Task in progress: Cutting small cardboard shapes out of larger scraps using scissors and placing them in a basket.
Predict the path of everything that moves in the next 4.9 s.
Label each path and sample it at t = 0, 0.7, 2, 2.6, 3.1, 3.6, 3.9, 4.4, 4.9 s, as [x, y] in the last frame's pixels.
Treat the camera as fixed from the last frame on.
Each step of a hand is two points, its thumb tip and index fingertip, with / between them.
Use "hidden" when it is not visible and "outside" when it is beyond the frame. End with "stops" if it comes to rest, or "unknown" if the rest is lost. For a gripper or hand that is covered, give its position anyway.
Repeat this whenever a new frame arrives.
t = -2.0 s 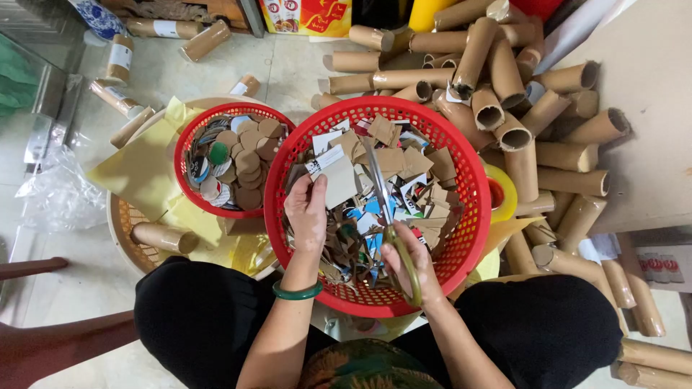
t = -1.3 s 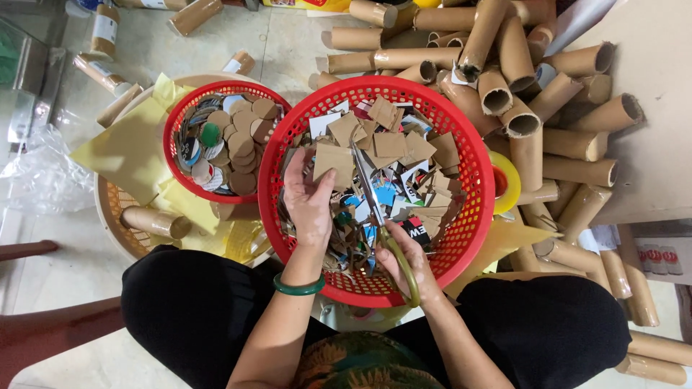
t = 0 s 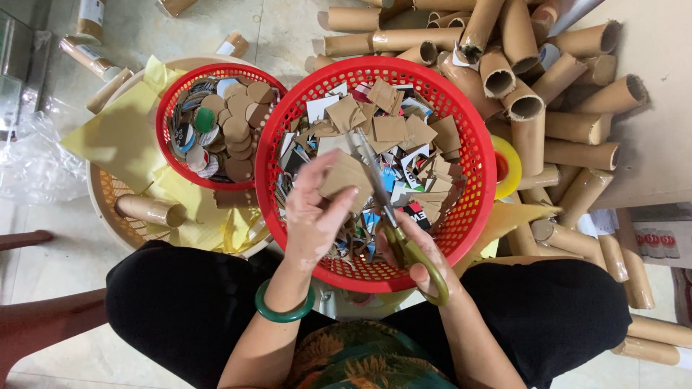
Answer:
scissors with olive-green handles: [393, 224] [396, 221] [383, 224] [376, 228] [382, 222] stops
brown cardboard piece with white printed back: [347, 179] [360, 188] [340, 188] [330, 191] [338, 184] [340, 188] [330, 185] [329, 187] [330, 193]
left hand: [352, 192]/[336, 154] [360, 199]/[348, 175] [332, 183]/[329, 171] [327, 178]/[313, 165] [349, 192]/[348, 174] [348, 198]/[350, 184] [333, 188]/[333, 175] [332, 188]/[328, 171] [333, 193]/[334, 177]
right hand: [425, 276]/[376, 215] [431, 269]/[376, 208] [414, 266]/[365, 231] [404, 270]/[361, 227] [413, 261]/[367, 213] [423, 263]/[364, 215] [419, 264]/[368, 226] [418, 261]/[368, 224] [413, 259]/[365, 224]

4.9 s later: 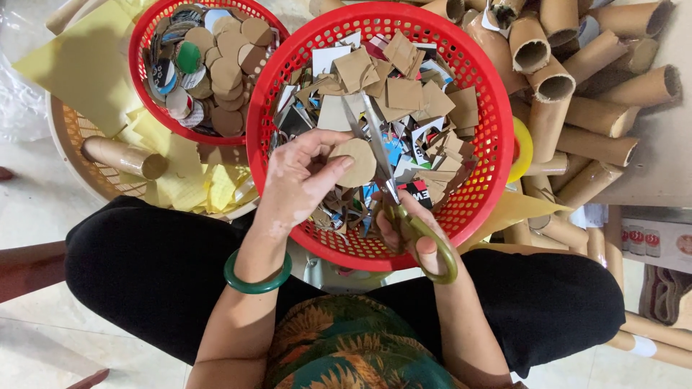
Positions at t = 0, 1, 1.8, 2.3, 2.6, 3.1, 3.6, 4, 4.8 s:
scissors with olive-green handles: [396, 200] [412, 186] [421, 172] [415, 179] [408, 184] [397, 189] stops
brown cardboard piece with white printed back: [353, 162] [326, 125] [217, 55] stops
white cardboard piece: [337, 112] [337, 112] [351, 107] [345, 102] [364, 103] [370, 126] [359, 127] [361, 139] [351, 144]
left hand: [348, 161]/[350, 142] [312, 124]/[309, 114] [340, 123]/[351, 107] [339, 124]/[348, 110] [358, 145]/[361, 112] [374, 149]/[365, 123] [359, 141]/[354, 125] [365, 150]/[361, 138] [349, 145]/[340, 124]
right hand: [432, 246]/[374, 198] [446, 208]/[390, 188] [443, 193]/[401, 173] [440, 208]/[395, 174] [436, 227]/[390, 167] [411, 237]/[387, 171] [417, 235]/[385, 187] [422, 238]/[383, 178] [424, 237]/[382, 181]

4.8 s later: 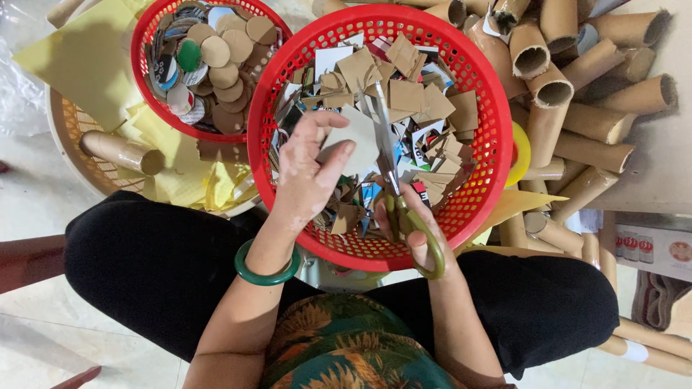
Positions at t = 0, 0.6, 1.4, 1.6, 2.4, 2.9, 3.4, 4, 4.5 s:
white cardboard piece: [351, 143] [350, 145] [348, 155] [339, 149] [343, 138] [340, 140] [339, 147] [343, 149] [346, 156]
left hand: [348, 143]/[340, 122] [343, 138]/[337, 121] [341, 141]/[342, 131] [335, 127]/[322, 111] [349, 144]/[348, 127] [343, 141]/[345, 133] [342, 143]/[345, 139] [345, 146]/[345, 141] [348, 150]/[347, 141]
right hand: [422, 238]/[380, 180] [428, 241]/[377, 181] [428, 243]/[375, 190] [420, 243]/[371, 196] [419, 243]/[371, 187] [419, 242]/[372, 188] [417, 245]/[369, 194] [422, 242]/[371, 191] [421, 238]/[368, 186]

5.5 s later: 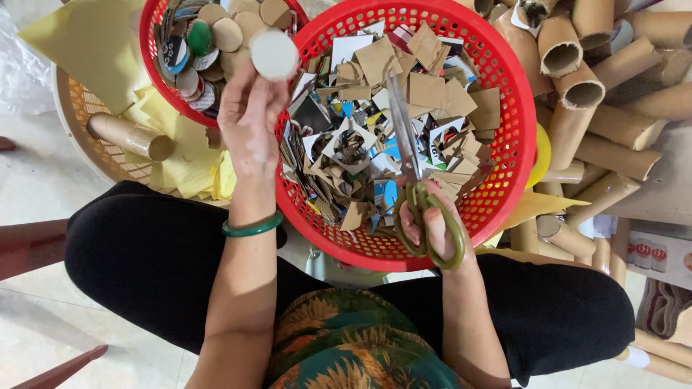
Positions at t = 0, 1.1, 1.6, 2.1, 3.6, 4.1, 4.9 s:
scissors with olive-green handles: [415, 184] [454, 165] [429, 170] [409, 179] [410, 185] [405, 187] [401, 188]
white cardboard piece: [274, 55] [259, 42] stops
brown cardboard piece: [426, 91] [417, 91] [372, 123] [356, 119] [370, 148] [361, 139] [361, 147]
left hand: [268, 86]/[262, 73] [395, 109]/[402, 102] [357, 131]/[343, 130] [352, 122]/[351, 112] [369, 142]/[367, 119] [357, 130]/[347, 107] [362, 136]/[358, 124]
right hand: [436, 211]/[397, 184] [467, 185]/[436, 159] [439, 199]/[412, 163] [424, 221]/[398, 160] [446, 239]/[394, 173] [433, 228]/[387, 179] [440, 239]/[380, 178]

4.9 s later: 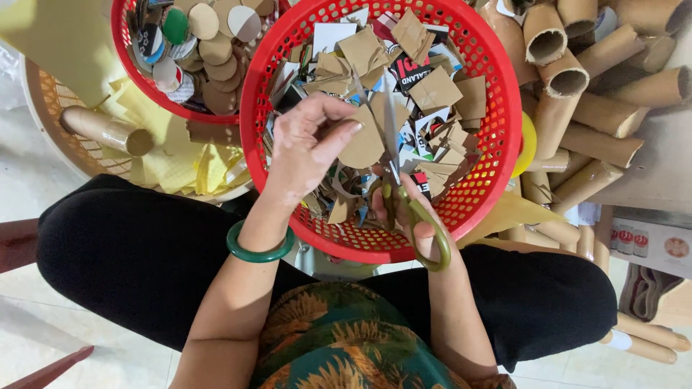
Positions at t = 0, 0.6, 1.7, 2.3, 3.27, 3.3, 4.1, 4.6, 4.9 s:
scissors with olive-green handles: [396, 180] [392, 180] [397, 180] [393, 184] [404, 180] [407, 179] [444, 159] [435, 161] [431, 160]
brown cardboard piece: [359, 138] [352, 121] [352, 123] [345, 130] [316, 112] [307, 105] [219, 48] stops
brown cardboard piece: [391, 115] [391, 115] [391, 115] [391, 115] hidden hidden [393, 111] [384, 102] [373, 119]
left hand: [355, 126]/[351, 114] [360, 129]/[359, 111] [351, 127]/[351, 116] [342, 128]/[341, 112] [303, 99]/[299, 89] [295, 94]/[292, 84] [394, 135]/[396, 97] [376, 120]/[375, 93] [342, 98]/[338, 91]
right hand: [436, 232]/[373, 170] [418, 228]/[372, 172] [432, 224]/[375, 174] [425, 228]/[375, 179] [425, 211]/[385, 183] [429, 208]/[390, 181] [463, 180]/[423, 156] [448, 179]/[418, 154] [442, 182]/[411, 156]

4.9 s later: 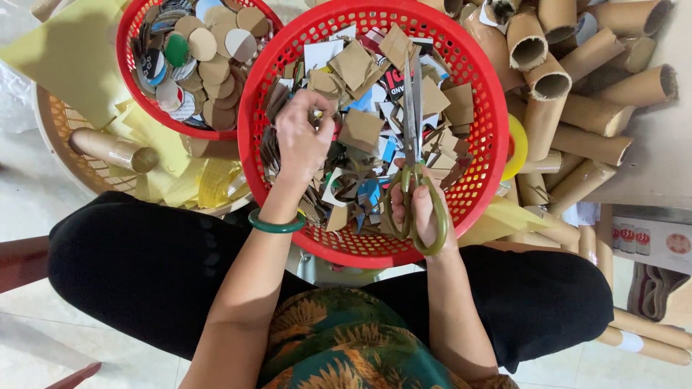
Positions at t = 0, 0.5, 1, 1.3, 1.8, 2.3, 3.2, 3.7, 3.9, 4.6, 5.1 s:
scissors with olive-green handles: [414, 165] [415, 165] [411, 163] [398, 172] [396, 180] [401, 178] [393, 183] [390, 185] [391, 185] [385, 185] [392, 180]
brown cardboard piece: [360, 130] [360, 119] [345, 107] [357, 116] [358, 125] [362, 132] [353, 136] [351, 140] [349, 135] [345, 136] [353, 129]
left hand: [330, 111]/[326, 105] [357, 135]/[355, 110] [338, 111]/[336, 104] [353, 118]/[348, 102] [360, 131]/[354, 109] [366, 139]/[361, 103] [348, 136]/[350, 101] [349, 134]/[343, 111] [350, 127]/[337, 105] [341, 120]/[329, 103] [364, 137]/[365, 123]
right hand: [423, 184]/[397, 163] [423, 184]/[400, 160] [418, 189]/[398, 158] [414, 212]/[386, 155] [410, 222]/[379, 170] [431, 225]/[381, 170] [429, 235]/[377, 168] [424, 233]/[372, 171] [430, 225]/[370, 181] [413, 230]/[368, 184] [428, 224]/[373, 174]

